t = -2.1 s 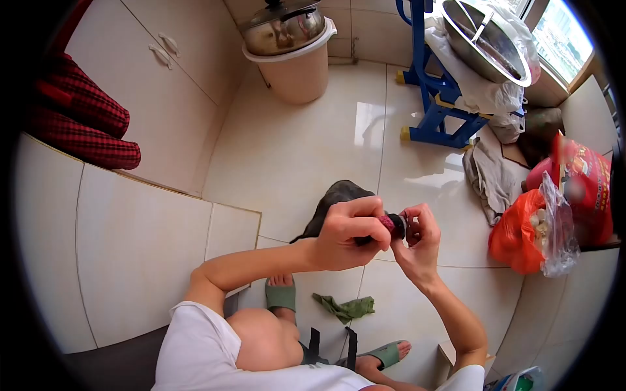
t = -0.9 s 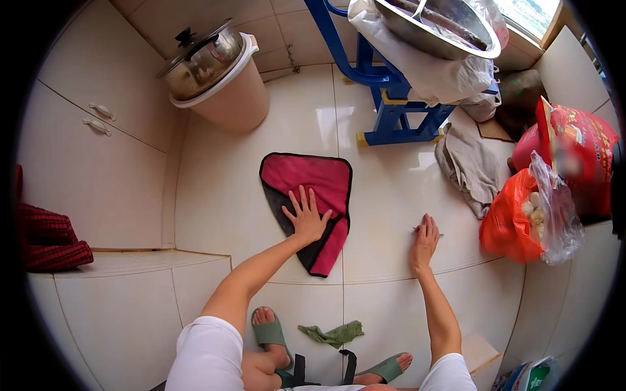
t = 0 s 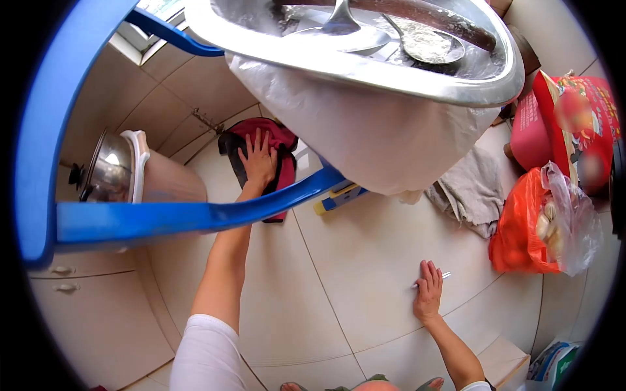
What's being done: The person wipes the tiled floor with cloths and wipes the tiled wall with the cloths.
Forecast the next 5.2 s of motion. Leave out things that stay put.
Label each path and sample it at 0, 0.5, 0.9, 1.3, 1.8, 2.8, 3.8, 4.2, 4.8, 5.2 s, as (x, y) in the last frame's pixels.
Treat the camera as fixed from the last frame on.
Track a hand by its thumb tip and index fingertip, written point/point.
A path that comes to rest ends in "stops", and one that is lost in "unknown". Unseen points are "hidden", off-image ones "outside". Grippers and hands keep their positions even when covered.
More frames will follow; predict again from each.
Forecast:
pink and black cleaning cloth: (262, 156) (276, 208) (302, 207) (285, 190) (331, 301) (243, 240) (176, 262) (194, 312) (354, 333) (248, 346)
left hand: (273, 152)/(267, 134) (300, 169)/(291, 145) (344, 176)/(348, 155) (299, 185)/(301, 164) (345, 329)/(342, 306) (246, 245)/(228, 226) (166, 263)/(161, 253) (194, 320)/(193, 327) (356, 339)/(354, 352) (217, 355)/(210, 362)

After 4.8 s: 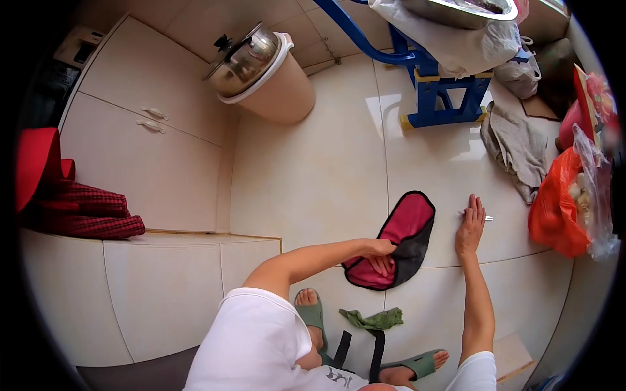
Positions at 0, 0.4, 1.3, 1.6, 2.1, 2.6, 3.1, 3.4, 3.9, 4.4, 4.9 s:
pink and black cleaning cloth: (397, 242) (305, 210) (286, 195) (383, 227) (293, 157) (247, 203) (281, 153) stops
left hand: (398, 248)/(389, 266) (271, 210)/(261, 213) (299, 196)/(291, 183) (389, 247)/(399, 228) (297, 168)/(301, 151) (244, 192)/(241, 194) (304, 153)/(284, 141) (301, 151)/(286, 142) (302, 150)/(285, 142) stops
right hand: (469, 214)/(467, 213) (468, 215)/(466, 213) (467, 211)/(464, 210) (468, 213)/(466, 210) (467, 212)/(465, 213) (468, 210)/(467, 197) (467, 211)/(463, 212) stops

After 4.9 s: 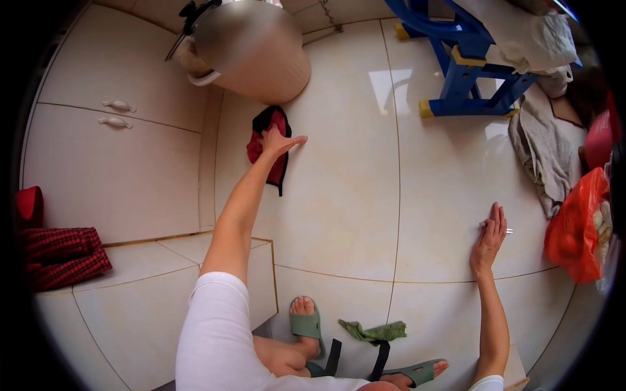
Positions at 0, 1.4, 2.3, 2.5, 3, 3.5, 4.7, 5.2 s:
pink and black cleaning cloth: (270, 145) (243, 202) (290, 184) (230, 188) (229, 208) (301, 218) (237, 120) (243, 115)
left hand: (299, 141)/(273, 124) (244, 187)/(238, 181) (283, 169)/(281, 158) (226, 169)/(222, 163) (230, 201)/(219, 201) (308, 225)/(296, 206) (240, 133)/(233, 118) (250, 120)/(246, 107)

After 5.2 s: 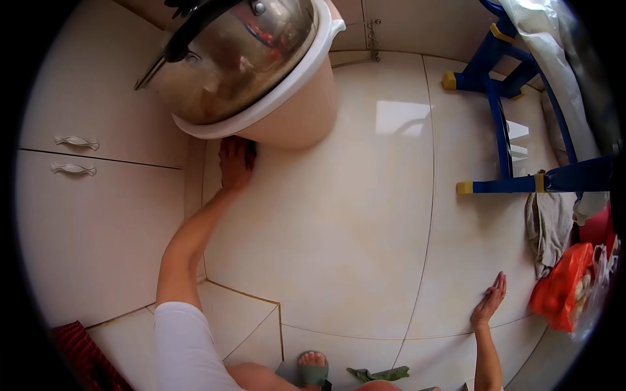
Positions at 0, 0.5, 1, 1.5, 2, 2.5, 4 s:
pink and black cleaning cloth: (241, 151) (384, 119) (351, 108) (314, 102) (384, 108) (384, 78) (424, 267)
small thin metal tool: (497, 291) (497, 293) (497, 293) (499, 292) (501, 293) (501, 292) (491, 313)
left hand: (249, 157)/(244, 140) (383, 143)/(387, 118) (343, 130)/(348, 105) (317, 123)/(305, 100) (383, 132)/(379, 102) (388, 98)/(389, 71) (407, 280)/(428, 271)
right hand: (493, 292)/(491, 286) (493, 293)/(490, 292) (493, 292)/(490, 293) (493, 293)/(491, 293) (492, 294)/(491, 292) (491, 294)/(491, 293) (491, 320)/(488, 314)

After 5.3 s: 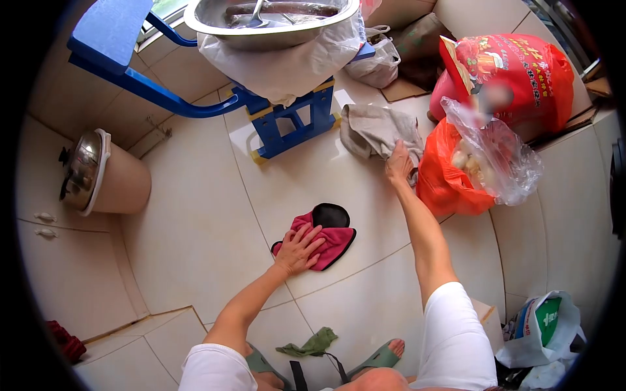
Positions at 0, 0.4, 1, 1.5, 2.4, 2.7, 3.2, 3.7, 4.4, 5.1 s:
pink and black cleaning cloth: (319, 237) (317, 238) (316, 240) (308, 194) (370, 290) (351, 331) (230, 194) (349, 274) (206, 236) (299, 294)
gray cloth: (379, 134) (393, 156) (384, 65) stops
left hand: (317, 255)/(322, 240) (316, 255)/(321, 240) (317, 256)/(320, 239) (317, 204)/(311, 186) (359, 299)/(375, 298) (341, 326)/(361, 317) (230, 197)/(231, 177) (339, 286)/(358, 275) (195, 238)/(202, 219) (304, 305)/(312, 288)
right hand: (391, 153)/(397, 144) (426, 146)/(421, 141) (409, 117)/(410, 119) (443, 247)/(448, 247) (434, 248)/(448, 242) (437, 252)/(447, 245) (432, 252)/(444, 247) (430, 254)/(447, 244) (436, 254)/(445, 246) (436, 253)/(448, 243)

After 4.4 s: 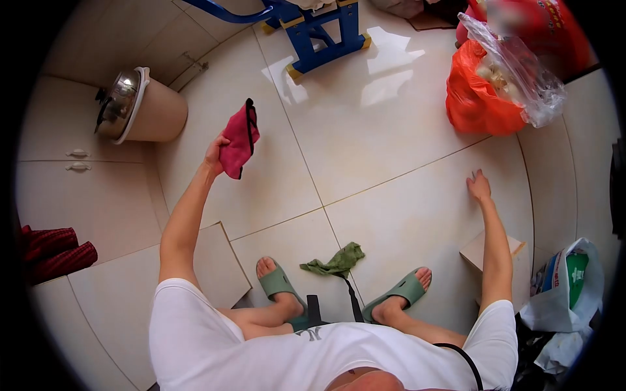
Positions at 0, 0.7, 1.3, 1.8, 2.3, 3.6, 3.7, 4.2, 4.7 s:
pink and black cleaning cloth: (240, 139) (328, 198) (293, 187) (235, 217) (411, 213) (387, 202) (374, 206) (214, 209) (217, 136)
small thin metal tool: (473, 174) (472, 172) (471, 175) (471, 173) (470, 173) (470, 173) (470, 174) (451, 159) (402, 138)
left hand: (229, 140)/(237, 124) (332, 212)/(341, 191) (287, 185)/(291, 173) (236, 219)/(227, 198) (414, 222)/(427, 204) (392, 200)/(403, 187) (377, 197)/(390, 183) (205, 201)/(196, 208) (223, 130)/(206, 128)
right hand: (468, 178)/(478, 172) (468, 178)/(480, 170) (468, 178)/(479, 171) (470, 176)/(479, 170) (469, 175)/(478, 174) (470, 176)/(481, 170) (469, 176)/(480, 170) (451, 160)/(451, 147) (407, 141)/(405, 128)

